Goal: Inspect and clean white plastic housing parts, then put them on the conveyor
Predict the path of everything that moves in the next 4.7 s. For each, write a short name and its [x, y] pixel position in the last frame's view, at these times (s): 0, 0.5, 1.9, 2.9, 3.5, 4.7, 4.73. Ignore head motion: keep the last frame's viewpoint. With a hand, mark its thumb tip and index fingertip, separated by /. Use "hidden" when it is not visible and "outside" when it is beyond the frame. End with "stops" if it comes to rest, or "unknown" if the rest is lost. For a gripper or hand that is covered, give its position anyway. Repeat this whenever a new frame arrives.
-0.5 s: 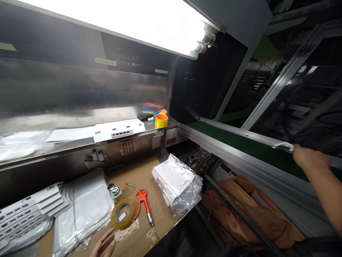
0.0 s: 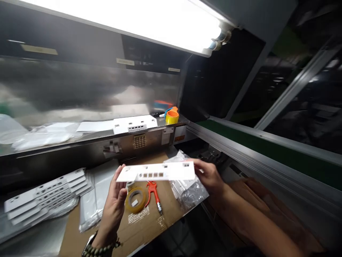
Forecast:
white plastic housing: [156, 172] [108, 217] [112, 221] [112, 221] outside outside outside
small white wipe: [135, 202] hidden hidden hidden hidden [123, 182] [123, 182]
left hand: [124, 186]/[121, 169] [70, 244]/[57, 216] outside/[83, 230] [67, 253]/[75, 241] outside outside outside
right hand: [192, 168]/[185, 161] [156, 188]/[148, 183] [164, 196]/[154, 192] [153, 195]/[150, 190] [134, 224]/[125, 225] [128, 182]/[131, 180] [128, 182]/[131, 180]

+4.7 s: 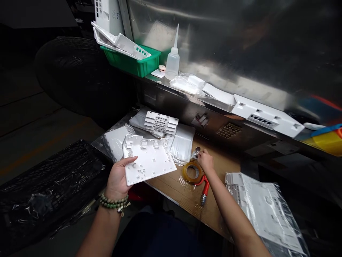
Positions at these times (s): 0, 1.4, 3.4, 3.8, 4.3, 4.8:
white plastic housing: [149, 158] [175, 159] hidden [176, 188] [178, 183] [161, 185]
small white wipe: [198, 153] [167, 189] [222, 160] [194, 177] [198, 173] [194, 169]
left hand: [139, 159]/[139, 149] [170, 162]/[156, 135] unknown
right hand: [197, 155]/[199, 155] [169, 197]/[164, 192] [229, 165]/[225, 161] [201, 181]/[200, 178] [197, 180]/[196, 177] [196, 166]/[194, 167]

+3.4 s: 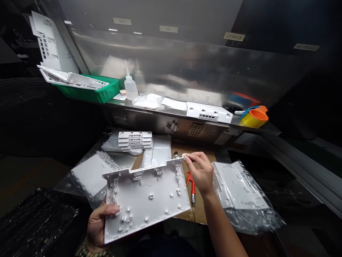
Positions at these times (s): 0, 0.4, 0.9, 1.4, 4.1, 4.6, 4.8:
white plastic housing: hidden [151, 194] [153, 189] [138, 198] [155, 197] [196, 191] [200, 194]
small white wipe: [184, 156] [158, 176] [164, 172] [174, 173] hidden hidden hidden
right hand: [189, 158]/[185, 155] [166, 178]/[162, 175] [165, 179]/[161, 176] [175, 170]/[174, 171] [187, 190]/[186, 189] [223, 207]/[216, 200] [227, 212]/[220, 204]

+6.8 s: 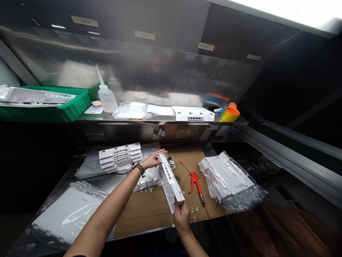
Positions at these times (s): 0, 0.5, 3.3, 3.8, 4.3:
white plastic housing: [170, 182] [181, 190] hidden hidden [78, 216]
white plastic housing: hidden hidden outside [226, 184] [199, 202]
clear plastic bag: [165, 171] [179, 190] hidden [87, 223] [87, 223]
left hand: [160, 162]/[165, 154] [162, 185]/[174, 164] unknown
right hand: [176, 198]/[173, 192] [192, 187]/[189, 185] outside [272, 191]/[267, 180] [228, 188]/[229, 181]

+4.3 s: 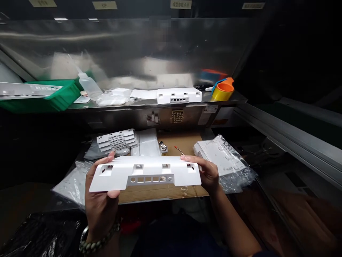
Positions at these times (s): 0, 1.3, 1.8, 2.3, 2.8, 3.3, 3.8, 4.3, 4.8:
white plastic housing: [145, 175] [123, 179] [118, 176] [111, 172] [114, 176] [125, 177] [135, 176] [135, 175] [130, 166]
small white wipe: hidden hidden [158, 156] [136, 155] [156, 150] [160, 154] [165, 154] [169, 163] [163, 160]
left hand: [121, 188]/[109, 158] [98, 186]/[101, 176] unknown
right hand: [191, 167]/[187, 159] [164, 155]/[165, 153] [160, 156]/[159, 154] [145, 159]/[144, 155] [162, 148]/[161, 147] [164, 156]/[166, 152] [169, 153]/[168, 150] [177, 159]/[171, 159] [166, 160]/[169, 152]

